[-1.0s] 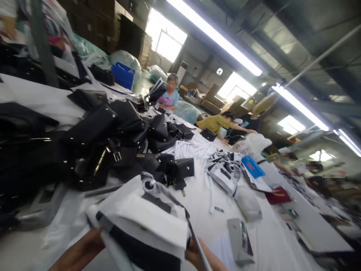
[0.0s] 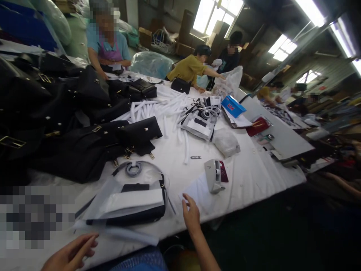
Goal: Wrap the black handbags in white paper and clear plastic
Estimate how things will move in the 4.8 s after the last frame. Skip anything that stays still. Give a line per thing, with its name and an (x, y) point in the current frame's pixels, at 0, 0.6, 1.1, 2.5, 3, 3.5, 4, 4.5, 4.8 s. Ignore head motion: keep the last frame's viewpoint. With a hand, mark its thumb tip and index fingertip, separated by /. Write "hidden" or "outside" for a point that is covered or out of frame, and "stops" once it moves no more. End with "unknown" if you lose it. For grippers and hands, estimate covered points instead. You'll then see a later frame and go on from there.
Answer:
clear plastic strip: (121, 234) (121, 234) (130, 237) hidden hidden hidden hidden hidden hidden
left hand: (101, 239)/(101, 230) (138, 215)/(142, 199) (128, 215)/(141, 200) (115, 226)/(129, 212) (95, 218)/(113, 204) (98, 216)/(117, 209) (97, 222)/(115, 210) (132, 216)/(144, 209) (130, 217)/(143, 210)
right hand: (181, 203)/(181, 195) (184, 200)/(182, 196) (143, 237)/(146, 228) (148, 219)/(142, 212) (149, 214)/(143, 206) (150, 214)/(142, 208) (147, 214)/(141, 210) (146, 215)/(141, 210) (148, 218)/(147, 210)

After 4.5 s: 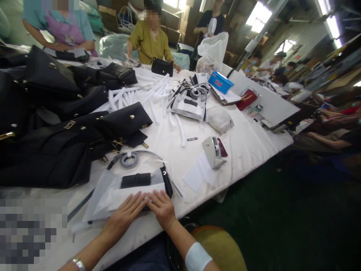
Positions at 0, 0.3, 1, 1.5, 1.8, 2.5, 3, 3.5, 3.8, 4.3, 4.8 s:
black handbag with white paper wrapping: (132, 193) (133, 192) (132, 193) (132, 194) (133, 193) (129, 194) (129, 173) (124, 172) (124, 171) (129, 173) (130, 193)
clear plastic strip: hidden hidden (159, 185) (157, 187) (158, 190) (153, 203) (133, 187) (120, 182) (122, 181) (136, 189) (154, 204)
left hand: (136, 209)/(149, 199) (135, 210)/(147, 200) (134, 209)/(148, 199) (133, 209)/(150, 200) (133, 208)/(150, 200) (140, 207)/(143, 194) (121, 192)/(114, 176) (117, 194)/(110, 185) (120, 193)/(109, 182) (120, 194)/(118, 176) (123, 210)/(143, 190)
right hand: (151, 204)/(145, 201) (155, 206)/(152, 199) (166, 203)/(160, 198) (164, 215)/(161, 216) (167, 204)/(167, 196) (162, 203)/(161, 191) (158, 194)/(159, 183) (134, 181)/(143, 168) (139, 186)/(137, 183) (146, 200)/(141, 200) (145, 202)/(146, 198)

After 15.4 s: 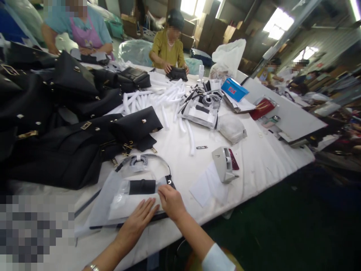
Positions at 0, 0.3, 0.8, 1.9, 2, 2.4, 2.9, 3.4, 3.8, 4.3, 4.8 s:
clear plastic strip: (162, 191) (161, 188) (159, 185) (157, 225) (157, 228) (156, 229) (156, 239) (155, 253) (156, 255) (162, 264) (161, 202)

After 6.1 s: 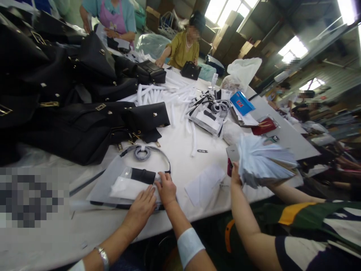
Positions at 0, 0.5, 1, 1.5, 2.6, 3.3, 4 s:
left hand: (155, 202)/(156, 197) (153, 203)/(156, 196) (153, 203)/(157, 197) (153, 204)/(157, 197) (153, 203)/(157, 196) (134, 210)/(146, 202) (117, 181)/(116, 175)
right hand: (157, 182)/(159, 174) (161, 174)/(159, 169) (156, 169)/(159, 170) (154, 171)/(157, 170) (158, 185)/(155, 173) (145, 200)/(139, 194) (125, 193)/(126, 182)

